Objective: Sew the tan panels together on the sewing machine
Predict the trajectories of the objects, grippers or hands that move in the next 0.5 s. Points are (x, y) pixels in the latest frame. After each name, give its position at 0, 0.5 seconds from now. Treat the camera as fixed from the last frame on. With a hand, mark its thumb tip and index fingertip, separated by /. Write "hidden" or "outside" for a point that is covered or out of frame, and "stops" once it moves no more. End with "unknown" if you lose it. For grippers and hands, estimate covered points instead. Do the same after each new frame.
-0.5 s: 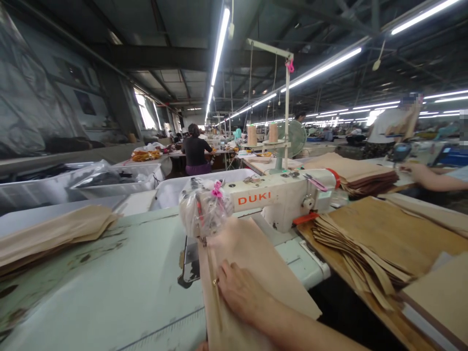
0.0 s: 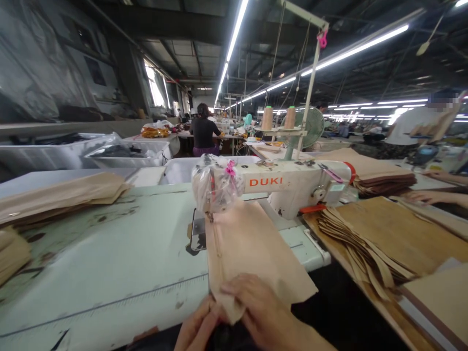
right hand: (239, 306)/(221, 290) (238, 295)/(222, 294)

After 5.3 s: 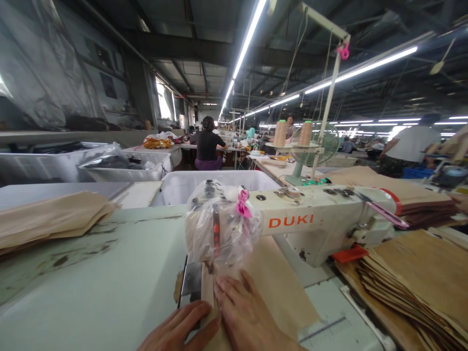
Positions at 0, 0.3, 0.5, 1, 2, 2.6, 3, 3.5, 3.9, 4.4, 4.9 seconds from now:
tan fabric panel with zipper: (265, 291) (259, 280) (258, 273) (254, 264) (246, 280) (276, 310) (273, 301) (271, 299) (273, 307) (263, 343) outside
pink thread snips: (385, 213) (385, 213) (385, 213) (385, 213) (385, 213) (385, 213) (385, 213) (385, 213) (385, 213) (384, 210) (315, 290)
right hand: (218, 309)/(210, 289) (216, 300)/(210, 291) (216, 296)/(209, 290) (220, 287)/(206, 274) unknown

